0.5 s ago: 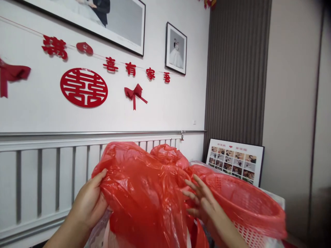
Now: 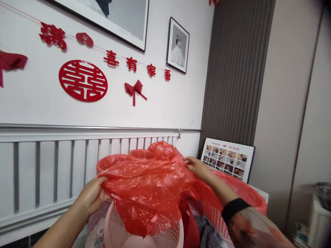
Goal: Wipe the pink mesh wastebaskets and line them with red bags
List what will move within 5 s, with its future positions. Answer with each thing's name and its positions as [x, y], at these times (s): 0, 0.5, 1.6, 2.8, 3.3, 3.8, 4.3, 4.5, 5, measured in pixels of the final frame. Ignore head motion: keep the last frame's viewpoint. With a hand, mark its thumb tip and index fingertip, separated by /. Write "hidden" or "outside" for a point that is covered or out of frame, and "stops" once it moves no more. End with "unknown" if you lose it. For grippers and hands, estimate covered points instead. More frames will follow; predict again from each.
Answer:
red plastic bag: [147, 189] [142, 209] [148, 218] [142, 220] [141, 218] [144, 214] [145, 208] [144, 207] [144, 210]
left hand: [112, 180]/[115, 173] [117, 190]/[118, 178] [122, 196]/[119, 203] [129, 202]/[129, 182] [124, 189]/[124, 191] [132, 183]/[128, 186] [127, 190]/[125, 185] [134, 181]/[129, 190] [127, 196]/[125, 196]
right hand: [185, 167]/[181, 160] [168, 221]/[157, 205] [197, 215]/[185, 216] [177, 193]/[177, 182] [175, 194]/[175, 197] [172, 190]/[172, 187] [171, 183]/[172, 184] [173, 181]/[174, 180] [177, 181]/[174, 181]

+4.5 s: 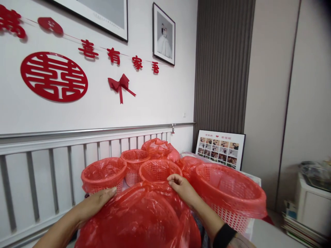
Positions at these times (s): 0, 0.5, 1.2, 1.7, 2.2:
red plastic bag: [136, 219] [135, 222] [137, 218] [134, 222] [131, 236]
left hand: [119, 192]/[114, 203] [112, 211]/[110, 210] [123, 186]/[117, 192] [118, 202]/[119, 209] [88, 217]/[91, 215]
right hand: [168, 183]/[168, 182] [172, 183]/[169, 183] [163, 191]/[165, 193] [159, 198]/[160, 208] [178, 201]/[178, 201]

